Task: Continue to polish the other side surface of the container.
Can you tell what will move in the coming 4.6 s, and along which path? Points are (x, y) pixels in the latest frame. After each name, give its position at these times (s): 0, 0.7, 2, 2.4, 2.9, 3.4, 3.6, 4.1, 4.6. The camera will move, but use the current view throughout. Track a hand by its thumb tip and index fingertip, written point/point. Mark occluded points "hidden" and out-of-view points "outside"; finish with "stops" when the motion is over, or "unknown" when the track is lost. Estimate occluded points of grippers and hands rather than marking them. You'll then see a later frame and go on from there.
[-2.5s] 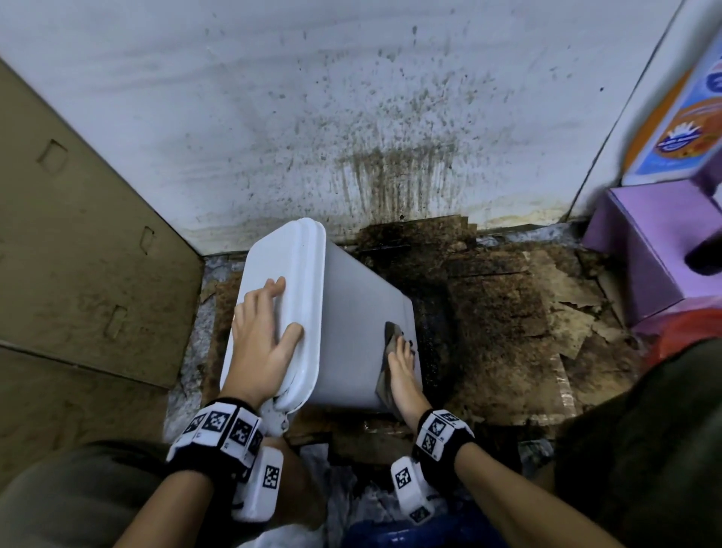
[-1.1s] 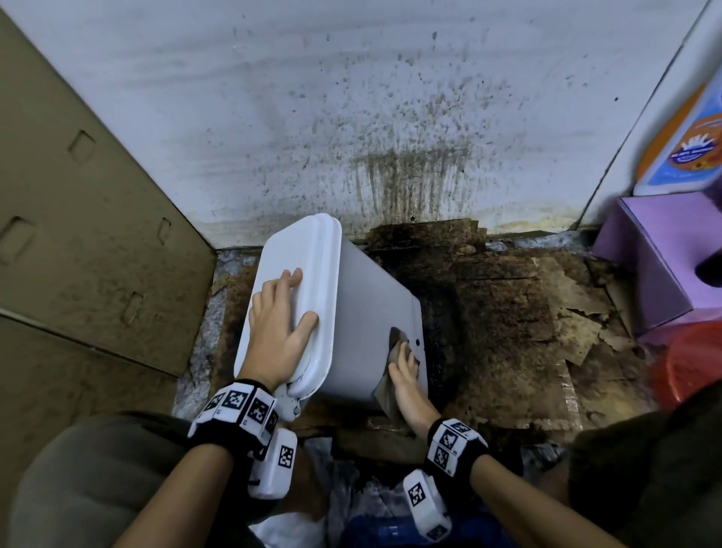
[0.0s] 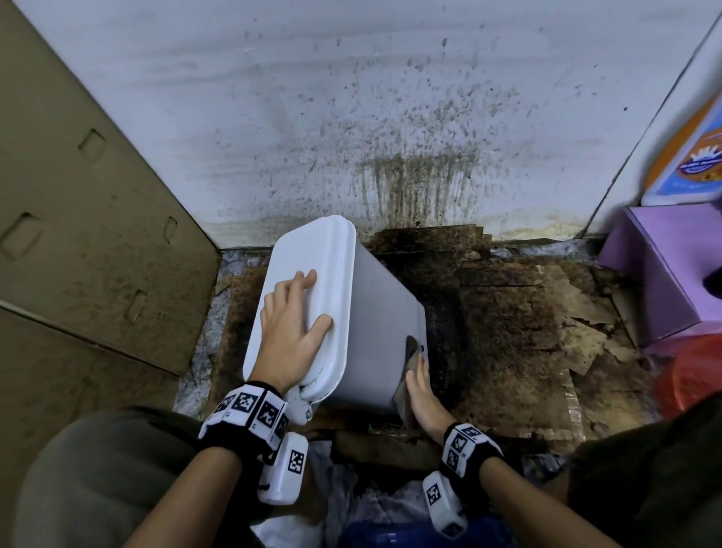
dark grey sandpaper sheet: (408, 375) (363, 322) (358, 268) (360, 245) (365, 313) (371, 352) (392, 362) (375, 353) (377, 329)
left hand: (326, 314)/(314, 273) (327, 311)/(315, 273) (326, 300)/(336, 268) (329, 301)/(335, 268) (325, 305)/(335, 270) (303, 305)/(313, 274) (299, 306)/(309, 275) (292, 306)/(302, 275) (319, 303)/(326, 270)
right hand: (405, 369)/(417, 350) (361, 342)/(368, 317) (356, 256)/(378, 235) (354, 222)/(370, 204) (367, 334)/(373, 298) (376, 355)/(384, 325) (393, 359)/(404, 337) (380, 350)/(396, 333) (385, 324)/(381, 306)

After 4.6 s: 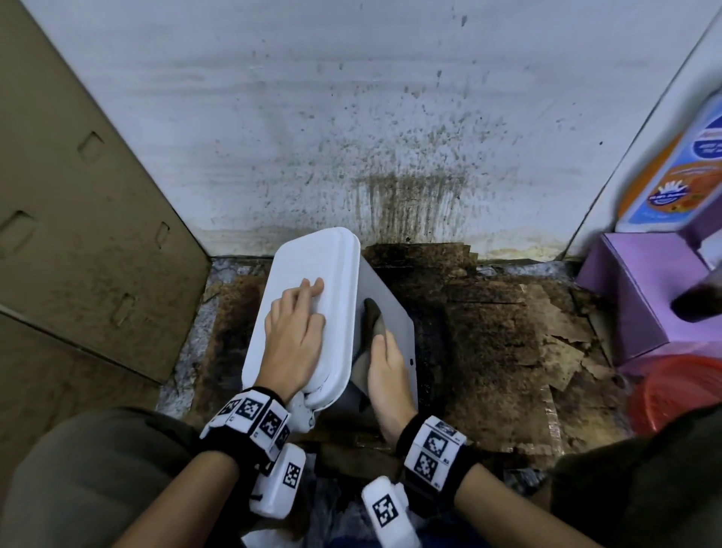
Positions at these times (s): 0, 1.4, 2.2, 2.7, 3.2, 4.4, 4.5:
grey plastic bin with white lid: (332, 328) (388, 330) (401, 327) (394, 329) (396, 331) (411, 329) (411, 330)
dark grey sandpaper sheet: (368, 339) (434, 317) (436, 339) (465, 277) (476, 269) (505, 281) (506, 284)
left hand: (314, 312)/(321, 280) (356, 312)/(337, 339) (368, 300)/(353, 320) (362, 331)/(335, 336) (352, 344)/(343, 348) (347, 316)/(327, 344) (345, 311)/(327, 342)
right hand: (376, 334)/(372, 317) (440, 304)/(432, 295) (445, 327)/(470, 317) (475, 258)/(486, 254) (490, 254)/(486, 245) (514, 274)/(498, 269) (520, 279)/(508, 272)

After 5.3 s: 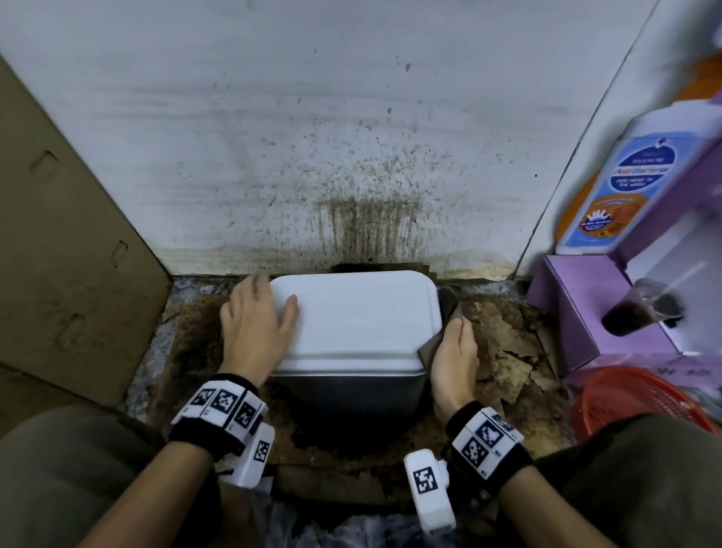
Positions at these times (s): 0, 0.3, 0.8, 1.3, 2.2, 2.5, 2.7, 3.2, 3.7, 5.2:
grey plastic bin with white lid: (352, 337) (311, 338) (293, 335) (290, 332) (272, 330) (272, 333) (273, 332) (274, 331) (278, 332) (274, 326)
dark grey sandpaper sheet: (441, 328) (402, 324) (387, 319) (322, 288) (332, 311) (297, 295) (321, 313) (341, 321) (312, 298) (353, 316)
left hand: (291, 299)/(262, 279) (350, 289)/(333, 256) (310, 280)/(300, 248) (292, 286)/(287, 252) (251, 287)/(249, 254) (258, 288)/(256, 254) (255, 288)/(253, 253) (258, 286)/(255, 252) (271, 287)/(269, 252) (259, 289)/(259, 254)
right hand: (461, 319)/(452, 307) (414, 307)/(406, 293) (404, 304)/(388, 295) (325, 301)/(333, 272) (339, 318)/(346, 297) (304, 305)/(311, 276) (329, 322)/(334, 295) (346, 328)/(354, 307) (319, 309)/(323, 281) (361, 312)/(355, 304)

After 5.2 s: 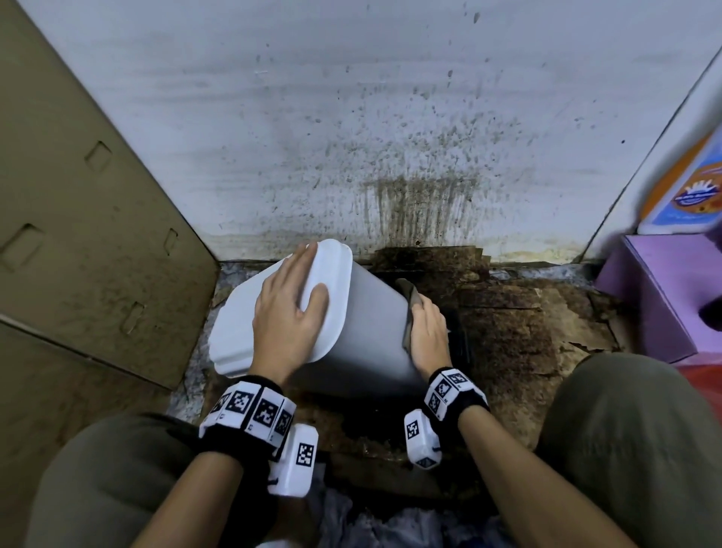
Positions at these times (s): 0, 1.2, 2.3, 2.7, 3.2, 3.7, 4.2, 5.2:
grey plastic bin with white lid: (333, 323) (330, 320) (335, 324) (339, 329) (337, 334) (383, 334) (418, 339) (419, 347)
dark grey sandpaper sheet: (408, 307) (408, 344) (408, 315) (367, 282) (404, 271) (466, 289) (518, 307) (515, 360)
left hand: (317, 284)/(314, 245) (316, 274)/(311, 236) (318, 282)/(312, 241) (333, 285)/(327, 243) (358, 273)/(365, 245) (325, 291)/(307, 278) (365, 316)/(311, 325) (355, 298)/(341, 324)
right hand: (419, 303)/(410, 294) (421, 344)/(424, 318) (416, 313)/(417, 293) (371, 287)/(376, 259) (415, 261)/(400, 247) (475, 282)/(478, 256) (524, 301)/(531, 283) (522, 358)/(544, 343)

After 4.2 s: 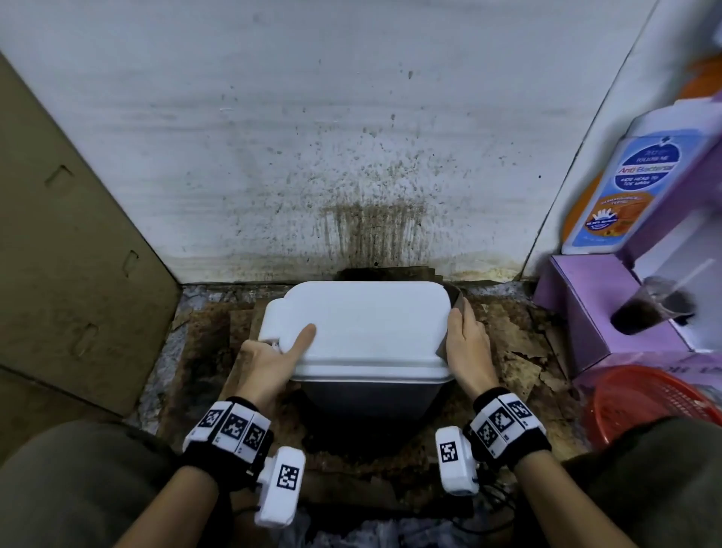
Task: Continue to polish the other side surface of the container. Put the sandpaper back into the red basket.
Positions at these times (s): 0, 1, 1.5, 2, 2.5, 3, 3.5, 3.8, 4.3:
dark grey sandpaper sheet: (451, 314) (447, 359) (447, 332) (417, 386) (421, 348) (421, 339) (357, 346) (370, 358) (383, 361)
left hand: (315, 325)/(267, 337) (307, 308)/(296, 334) (346, 339)/(322, 350) (330, 318)/(325, 316) (343, 328)/(332, 324) (335, 327)/(323, 327) (311, 316)/(310, 311) (345, 344)/(325, 331) (353, 348)/(336, 354)
right hand: (454, 308)/(462, 293) (450, 355)/(471, 343) (452, 312)/(439, 303) (436, 377)/(440, 357) (428, 342)/(424, 325) (434, 339)/(432, 317) (338, 375)/(322, 353) (407, 355)/(393, 323) (403, 375)/(417, 367)

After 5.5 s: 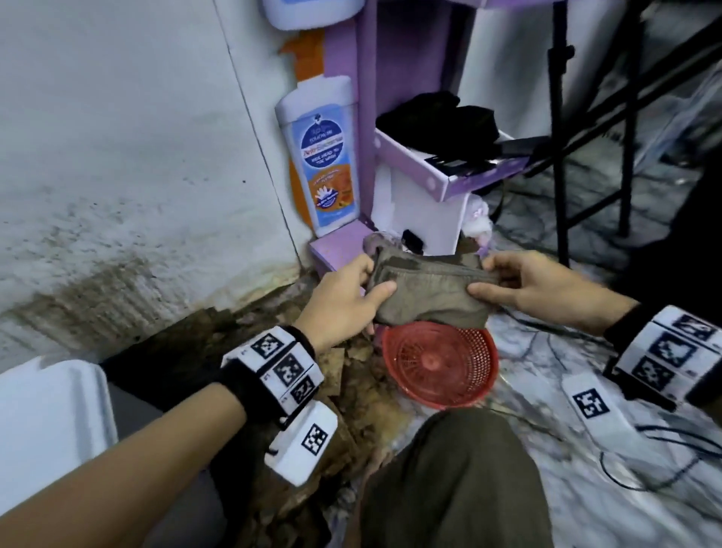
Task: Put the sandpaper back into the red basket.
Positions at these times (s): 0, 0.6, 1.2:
dark grey sandpaper sheet: (432, 290) (418, 378) (414, 393)
left hand: (394, 281)/(374, 285) (395, 368)/(386, 361) (390, 381)/(381, 372)
right hand: (466, 290)/(481, 289) (436, 396)/(443, 398) (434, 406)/(444, 403)

